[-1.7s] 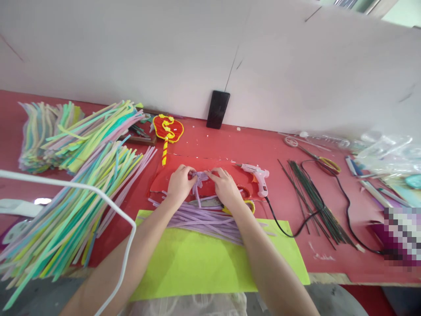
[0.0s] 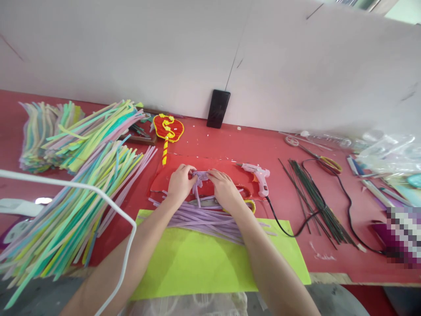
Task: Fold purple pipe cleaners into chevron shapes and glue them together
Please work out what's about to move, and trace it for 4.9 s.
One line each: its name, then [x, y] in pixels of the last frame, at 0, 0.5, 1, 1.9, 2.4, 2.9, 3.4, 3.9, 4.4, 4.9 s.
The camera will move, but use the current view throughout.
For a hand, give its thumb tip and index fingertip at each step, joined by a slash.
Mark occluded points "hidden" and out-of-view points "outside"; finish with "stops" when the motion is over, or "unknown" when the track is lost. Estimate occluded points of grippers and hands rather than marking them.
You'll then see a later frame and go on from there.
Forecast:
right hand: [218, 185]/[204, 175] [217, 184]/[205, 175] [219, 186]/[204, 175] [219, 182]/[206, 171] [220, 182]/[207, 174] [218, 174]/[218, 178] [214, 176]/[207, 168] [213, 178]/[205, 171] [214, 180]/[202, 173] [215, 181]/[202, 173]

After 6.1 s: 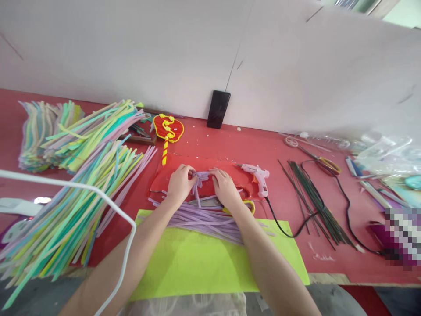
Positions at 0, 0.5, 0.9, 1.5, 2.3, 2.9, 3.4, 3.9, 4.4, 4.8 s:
purple pipe cleaner chevron assembly: [200, 179] [200, 179] [200, 179] [200, 179] [200, 179] [200, 179] [199, 179] [200, 179] [206, 165] [199, 175]
left hand: [194, 176]/[195, 174] [194, 176]/[195, 174] [194, 176]/[195, 174] [195, 176]/[197, 172] [194, 169]/[191, 171] [194, 167]/[192, 168] [191, 165]/[187, 174] [192, 163]/[183, 179] [186, 159]/[189, 164] [195, 167]/[194, 166]
right hand: [215, 178]/[207, 174] [212, 177]/[206, 175] [212, 177]/[206, 175] [212, 178]/[205, 175] [216, 174]/[215, 176] [220, 168]/[216, 174] [196, 190]/[205, 193] [204, 195]/[203, 194] [217, 174]/[215, 176] [218, 173]/[216, 171]

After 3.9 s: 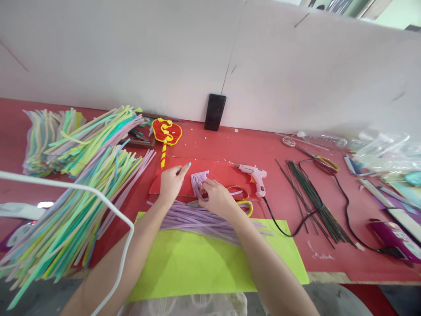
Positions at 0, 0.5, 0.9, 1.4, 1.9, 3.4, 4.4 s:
purple pipe cleaner chevron assembly: [198, 181] [203, 167] [197, 177] [201, 175] [198, 179] [200, 179] [205, 174]
left hand: [189, 165]/[180, 181] [183, 161]/[187, 166] [192, 169]/[191, 168] [197, 170]/[194, 167] [199, 171]/[195, 169] [198, 173]/[194, 171] [202, 177]/[199, 174]
right hand: [202, 197]/[201, 196] [214, 175]/[212, 177] [215, 175]/[213, 173] [207, 176]/[206, 178] [203, 176]/[204, 181] [204, 173]/[204, 175] [211, 168]/[210, 172]

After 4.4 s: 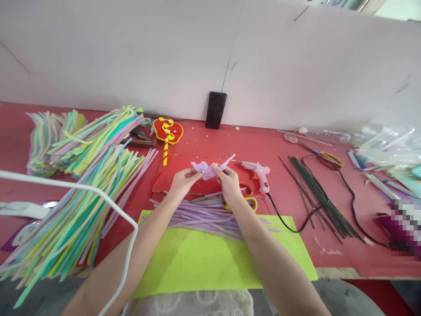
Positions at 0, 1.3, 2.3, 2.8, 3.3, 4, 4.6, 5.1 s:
purple pipe cleaner chevron assembly: [208, 171] [209, 169] [214, 166] [212, 167] [216, 164] [217, 168] [218, 158] [208, 163]
left hand: [205, 173]/[201, 172] [195, 168]/[194, 170] [192, 165]/[191, 171] [189, 162]/[196, 166] [203, 172]/[211, 173] [186, 166]/[187, 184] [175, 161]/[182, 167] [169, 159]/[177, 163]
right hand: [214, 165]/[212, 169] [217, 163]/[215, 167] [222, 161]/[221, 169] [221, 161]/[219, 167] [223, 164]/[223, 161] [233, 167]/[234, 170] [231, 159]/[230, 162] [219, 157]/[224, 155]

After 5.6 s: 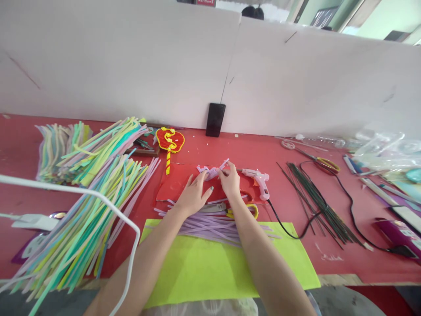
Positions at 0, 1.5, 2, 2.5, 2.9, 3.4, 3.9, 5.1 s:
short purple pipe cleaner: [217, 202] [217, 202] [232, 180] [233, 174] [227, 172] [216, 172] [204, 176] [210, 179]
left hand: [211, 190]/[210, 171] [195, 177]/[196, 174] [200, 179]/[194, 180] [197, 173]/[191, 187] [217, 200]/[211, 199] [209, 184]/[208, 178] [203, 177]/[201, 178] [193, 171]/[191, 175]
right hand: [218, 169]/[224, 161] [219, 201]/[219, 201] [233, 174]/[232, 173] [230, 173]/[230, 174] [224, 172]/[225, 174] [228, 170]/[229, 172] [216, 176]/[216, 178] [227, 170]/[223, 173]

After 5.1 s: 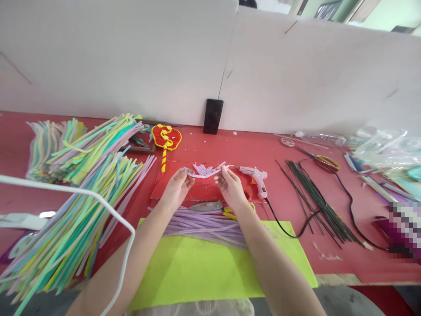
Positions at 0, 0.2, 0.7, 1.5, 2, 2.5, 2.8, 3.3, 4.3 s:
short purple pipe cleaner: [204, 176] [205, 178] [202, 177] [202, 180] [188, 176] [203, 176] [204, 177] [206, 179] [208, 187]
left hand: [188, 169]/[186, 173] [187, 169]/[186, 172] [201, 176]/[198, 180] [203, 182]/[198, 180] [197, 174]/[193, 174] [198, 175]/[197, 174] [200, 176]/[198, 175] [201, 177]/[202, 176] [209, 187]/[205, 188]
right hand: [222, 168]/[219, 170] [225, 167]/[222, 168] [217, 171]/[216, 173] [214, 173]/[216, 172] [222, 167]/[218, 172] [217, 170]/[215, 176] [217, 171]/[216, 174] [210, 176]/[210, 181] [211, 185]/[211, 187]

